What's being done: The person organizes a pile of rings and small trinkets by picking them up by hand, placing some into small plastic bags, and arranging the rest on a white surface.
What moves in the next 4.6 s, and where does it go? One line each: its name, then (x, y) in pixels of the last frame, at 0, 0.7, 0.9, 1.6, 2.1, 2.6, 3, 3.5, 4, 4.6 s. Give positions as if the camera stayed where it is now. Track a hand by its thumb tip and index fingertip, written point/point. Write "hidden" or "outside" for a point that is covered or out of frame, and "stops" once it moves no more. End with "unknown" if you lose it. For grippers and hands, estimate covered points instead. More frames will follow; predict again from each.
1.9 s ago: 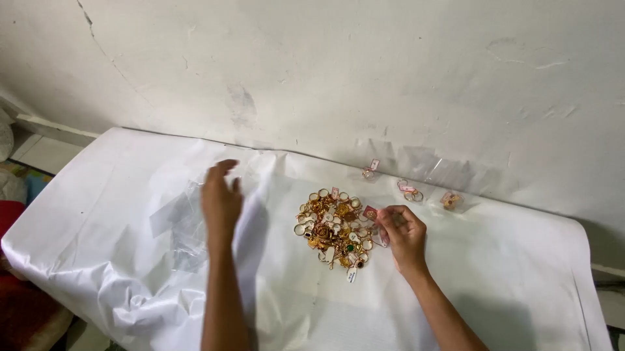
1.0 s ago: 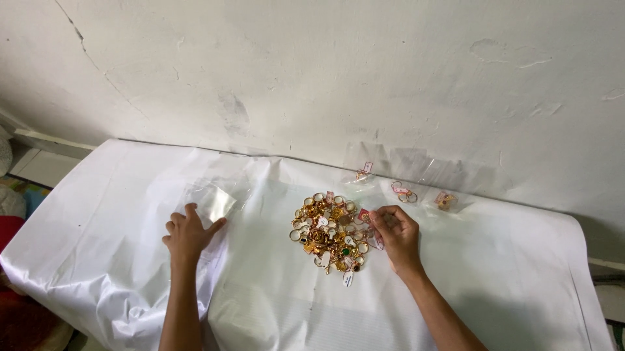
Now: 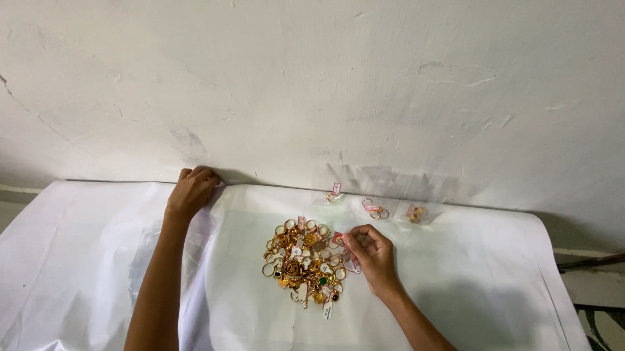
small clear plastic bag: hidden hidden hidden hidden hidden hidden hidden (168, 233) (160, 225) (250, 221)
left hand: (213, 186)/(218, 183) (161, 252)/(174, 253) (165, 223)/(176, 222) (179, 245)/(180, 230) (145, 249)/(118, 257) (196, 239)/(141, 229) (163, 244)/(147, 240) (171, 234)/(154, 236) (133, 223)/(105, 224) (223, 208)/(220, 199)

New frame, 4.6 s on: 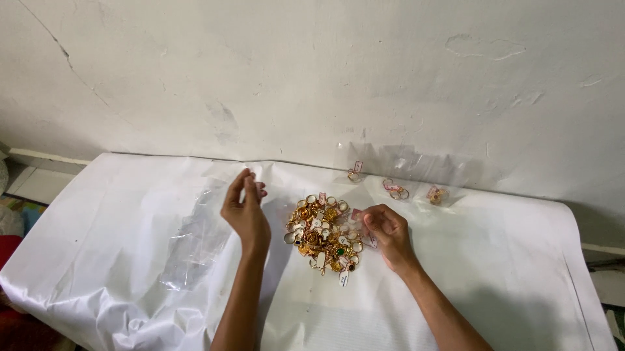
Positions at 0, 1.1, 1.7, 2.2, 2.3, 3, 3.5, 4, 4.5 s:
small clear plastic bag: (272, 193) (298, 219) (334, 220) (281, 205) (247, 199) (244, 179) hidden hidden hidden
small clear plastic bag: hidden hidden hidden (173, 273) (173, 267) (181, 225) (286, 165) (298, 177) (313, 188)
left hand: (248, 179)/(247, 171) (286, 220)/(284, 211) (319, 218)/(321, 206) (183, 258)/(146, 260) (178, 258)/(156, 253) (171, 223)/(155, 218) (294, 173)/(286, 162) (295, 182)/(297, 176) (305, 186)/(308, 181)
right hand: (363, 215)/(361, 214) (375, 208)/(378, 202) (354, 220)/(360, 210) (297, 207)/(293, 196) (262, 202)/(258, 191) (270, 199)/(265, 183) (370, 236)/(363, 233) (342, 208)/(343, 207) (385, 215)/(377, 218)

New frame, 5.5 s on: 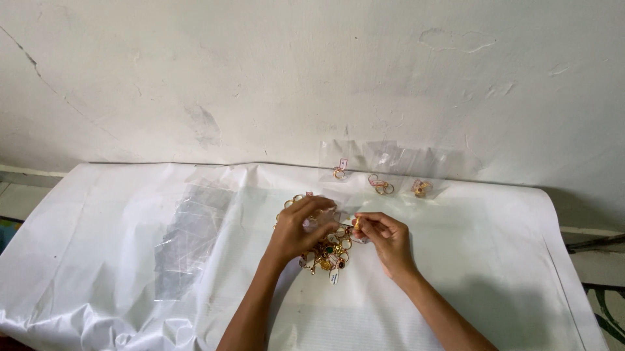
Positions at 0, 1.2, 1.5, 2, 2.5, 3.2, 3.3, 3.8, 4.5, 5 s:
small clear plastic bag: (329, 214) (335, 222) (341, 225) (331, 206) (326, 197) (339, 223) (341, 226) (340, 241) (344, 243) (348, 243)
gold ring: (356, 224) (346, 221) (352, 228) (361, 215) (360, 213) (365, 214) (366, 211) (360, 224) (359, 226) (356, 228)
left hand: (335, 221)/(335, 204) (350, 225)/(341, 213) (354, 231)/(350, 216) (333, 209)/(328, 197) (330, 207)/(316, 177) (335, 217)/(312, 188) (336, 218)/(320, 188) (349, 233)/(342, 199) (353, 237)/(351, 230) (353, 242)/(354, 231)
right hand: (361, 222)/(358, 214) (355, 233)/(353, 212) (356, 230)/(358, 217) (364, 222)/(367, 211) (362, 221)/(365, 212) (369, 219)/(370, 209) (372, 221)/(373, 210) (364, 227)/(362, 220) stops

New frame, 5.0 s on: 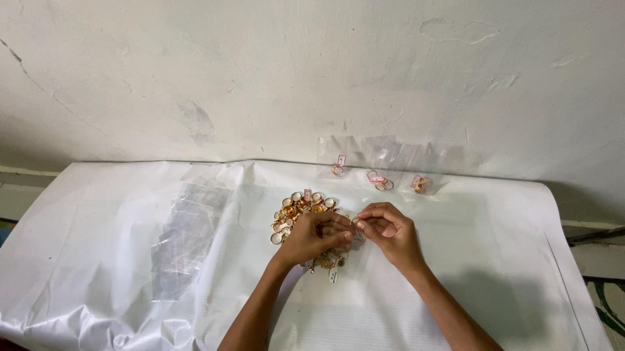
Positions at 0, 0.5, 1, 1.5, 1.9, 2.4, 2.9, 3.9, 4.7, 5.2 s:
small clear plastic bag: (347, 239) (347, 239) (346, 235) (341, 231) (344, 227) (344, 231) (355, 214) (385, 172) stops
gold ring: (354, 224) (354, 228) (351, 233) (345, 230) (339, 233) (332, 237) (352, 218) (386, 183) (381, 184) (381, 184)
left hand: (352, 239)/(353, 227) (355, 245)/(353, 229) (350, 243)/(353, 228) (349, 249)/(349, 222) (341, 249)/(342, 226) (352, 256)/(353, 230) (347, 232)/(349, 216) (327, 206)/(325, 199) (311, 197)/(311, 193) (237, 210)/(226, 195)
right hand: (361, 225)/(361, 216) (359, 225)/(360, 215) (362, 220)/(361, 237) (365, 219)/(357, 232) (365, 222)/(352, 231) (358, 232)/(347, 231) (362, 228)/(374, 198) (385, 193)/(386, 194) (381, 197)/(384, 201) (374, 206)/(374, 207)

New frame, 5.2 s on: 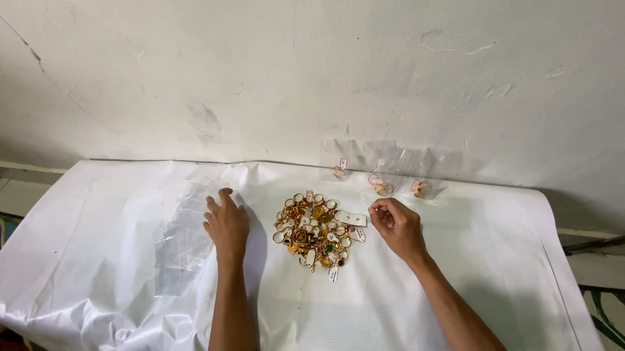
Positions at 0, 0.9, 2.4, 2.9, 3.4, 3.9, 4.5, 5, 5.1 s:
small clear plastic bag: (219, 195) (255, 180) (330, 214) (304, 208) (301, 201) (330, 214) stops
gold ring with dark stone: hidden hidden hidden hidden (338, 214) (349, 220) (345, 217) (352, 218) (353, 217)
left hand: (240, 210)/(229, 196) (241, 179)/(245, 171) (335, 221)/(331, 210) (299, 192)/(278, 178) (291, 190)/(296, 181) (339, 218)/(338, 210) (341, 219)/(337, 217) stops
right hand: (374, 209)/(373, 210) (374, 211)/(373, 213) (352, 222)/(346, 215) (317, 238)/(316, 229) (341, 224)/(335, 217) (354, 221)/(357, 211) (350, 220)/(347, 211) (356, 218)/(357, 210) (359, 217)/(358, 212)

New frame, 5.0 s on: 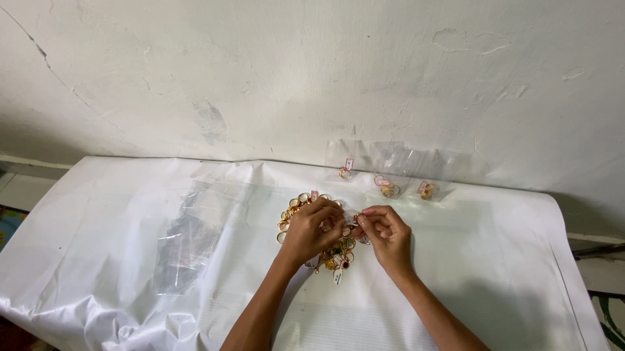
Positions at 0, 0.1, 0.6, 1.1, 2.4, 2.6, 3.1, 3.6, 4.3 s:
gold ring with dark stone: (357, 218) (359, 217) (370, 215) (378, 204) (373, 209) (373, 208) (370, 207) (368, 209) (374, 211)
left hand: (344, 222)/(341, 222) (345, 224)/(343, 222) (342, 216)/(341, 215) (335, 211)/(335, 209) stops
right hand: (362, 219)/(363, 211) (365, 218)/(363, 212) (371, 214)/(368, 207) (372, 212)/(378, 194) (369, 214)/(374, 201) (366, 215)/(371, 199) (366, 219)/(371, 199) (373, 212)/(370, 199) (366, 216)/(372, 202)

